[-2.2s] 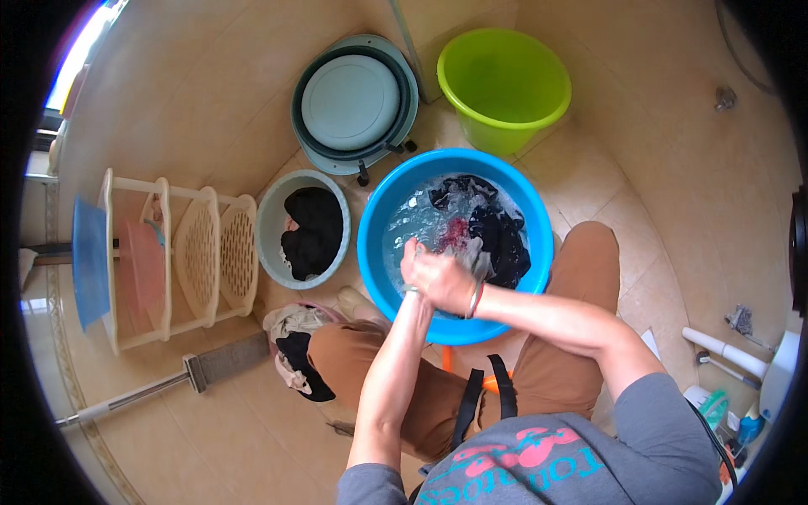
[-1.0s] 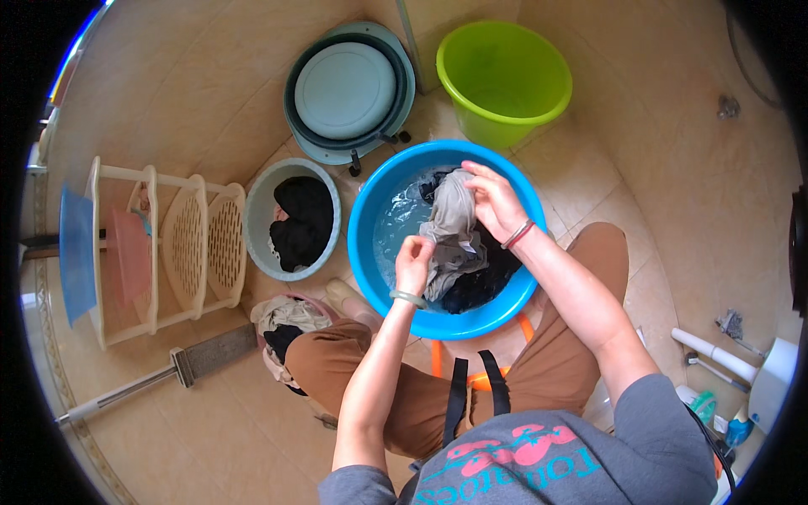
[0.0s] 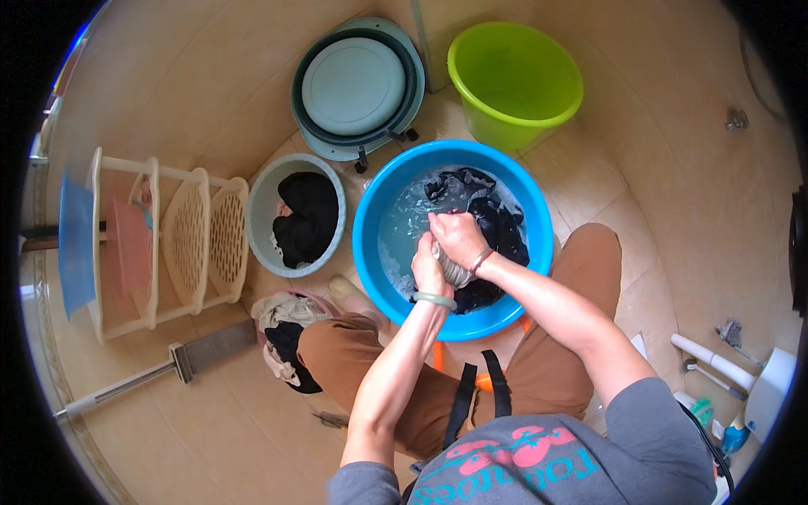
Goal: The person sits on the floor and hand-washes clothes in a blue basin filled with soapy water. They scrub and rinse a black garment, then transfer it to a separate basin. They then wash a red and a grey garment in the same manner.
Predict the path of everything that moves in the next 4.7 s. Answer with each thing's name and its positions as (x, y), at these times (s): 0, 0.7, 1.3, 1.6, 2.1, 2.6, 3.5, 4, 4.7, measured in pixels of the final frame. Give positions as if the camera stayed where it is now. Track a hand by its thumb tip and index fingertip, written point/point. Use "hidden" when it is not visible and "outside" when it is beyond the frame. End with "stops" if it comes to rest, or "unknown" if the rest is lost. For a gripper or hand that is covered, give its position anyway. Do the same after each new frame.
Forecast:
grey garment: (451, 265) (443, 247) (456, 266) (449, 269) (438, 251) (426, 233) (437, 233) (458, 245) (440, 260)
left hand: (424, 233)/(435, 231) (406, 234)/(421, 239) (433, 235)/(439, 240) (421, 230)/(432, 231) (426, 236)/(421, 221) (418, 220)/(418, 211) (414, 206)/(435, 203) (411, 235)/(416, 231) (414, 229)/(427, 232)
right hand: (428, 223)/(433, 234) (413, 268)/(413, 266) (438, 219)/(446, 227) (429, 233)/(436, 235) (448, 221)/(431, 203) (441, 231)/(435, 177) (406, 297)/(390, 275) (414, 257)/(419, 254) (430, 227)/(435, 231)

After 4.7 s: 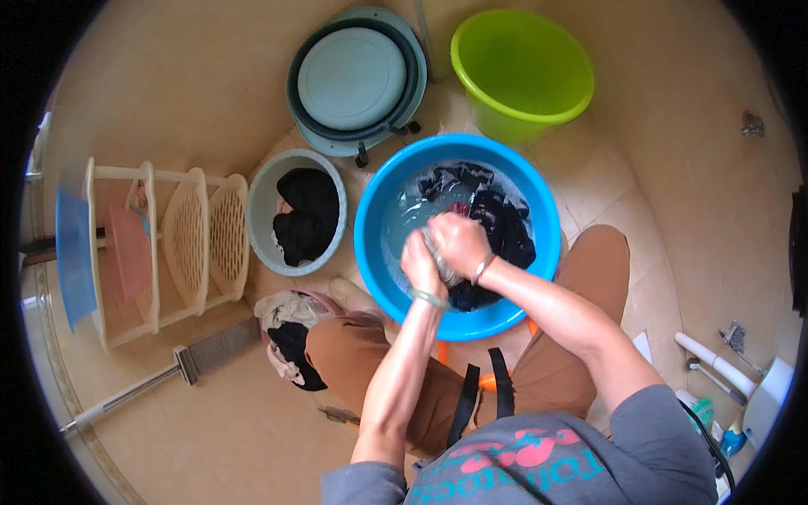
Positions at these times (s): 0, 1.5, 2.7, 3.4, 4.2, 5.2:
grey garment: (443, 263) (456, 264) (435, 222) (437, 234) (447, 248) (437, 260)
left hand: (416, 230)/(429, 233) (436, 235)/(445, 235) (414, 237)/(424, 214) (421, 214)/(440, 215) (420, 228)/(438, 230) (400, 238)/(419, 240)
right hand: (432, 229)/(437, 232) (450, 219)/(455, 228) (470, 202)/(470, 197) (419, 291)/(418, 281) (449, 222)/(455, 227) (450, 228)/(454, 227)

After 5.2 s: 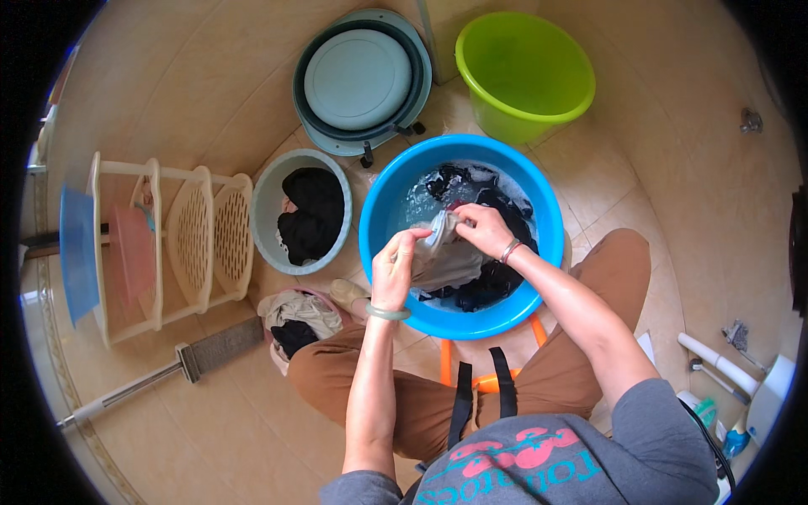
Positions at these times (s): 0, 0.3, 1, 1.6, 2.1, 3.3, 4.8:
grey garment: (443, 256) (430, 250) (443, 240) (449, 230) (448, 249) (450, 236) (443, 226)
left hand: (407, 233)/(426, 236) (374, 234)/(384, 225) (394, 237)/(400, 240) (416, 222)/(449, 207) (437, 239)/(450, 233) (419, 238)/(430, 242) (425, 236)/(420, 231)
right hand: (456, 226)/(460, 225) (456, 245)/(467, 242) (483, 196)/(479, 197) (430, 275)/(413, 260) (453, 219)/(459, 229) (424, 269)/(426, 266) (469, 211)/(463, 210)

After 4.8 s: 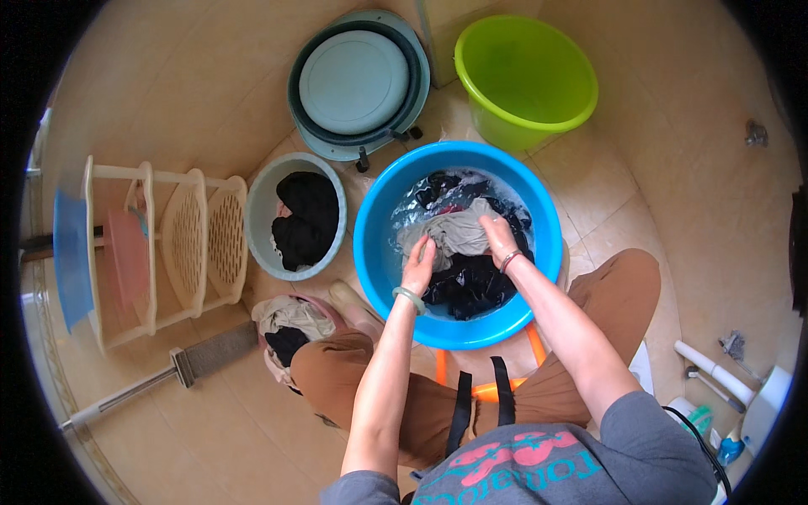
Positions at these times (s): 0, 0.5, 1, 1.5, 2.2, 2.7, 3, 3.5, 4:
grey garment: (451, 232) (448, 237) (451, 236) (445, 237) (451, 241) (459, 243) (463, 252) (457, 236) (454, 235)
left hand: (432, 242)/(427, 236) (432, 238)/(448, 244) (428, 239)/(438, 243) (424, 244)/(434, 249) (433, 230)/(446, 229) (447, 241)/(459, 242) (451, 240)/(463, 239) (415, 234)/(417, 225) (429, 228)/(446, 240)
right hand: (478, 218)/(471, 218) (426, 281)/(434, 277) (435, 264)/(444, 269) (435, 267)/(442, 270) (434, 297)/(428, 286) (457, 236)/(463, 242) (467, 225)/(470, 234) (480, 251)/(480, 224) (417, 294)/(425, 291)

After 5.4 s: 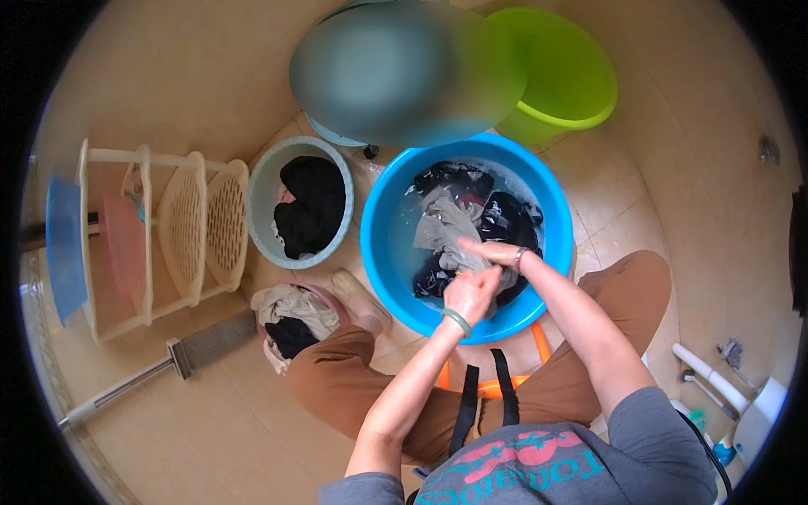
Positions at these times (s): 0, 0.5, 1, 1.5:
grey garment: (451, 236) (424, 256) (422, 239) (427, 233)
left hand: (496, 275)/(489, 284) (392, 260)/(396, 250) (434, 245)/(422, 227) (435, 244)/(417, 228)
right hand: (459, 240)/(465, 271) (448, 270)/(440, 263) (434, 242)/(425, 228) (432, 224)/(433, 223)

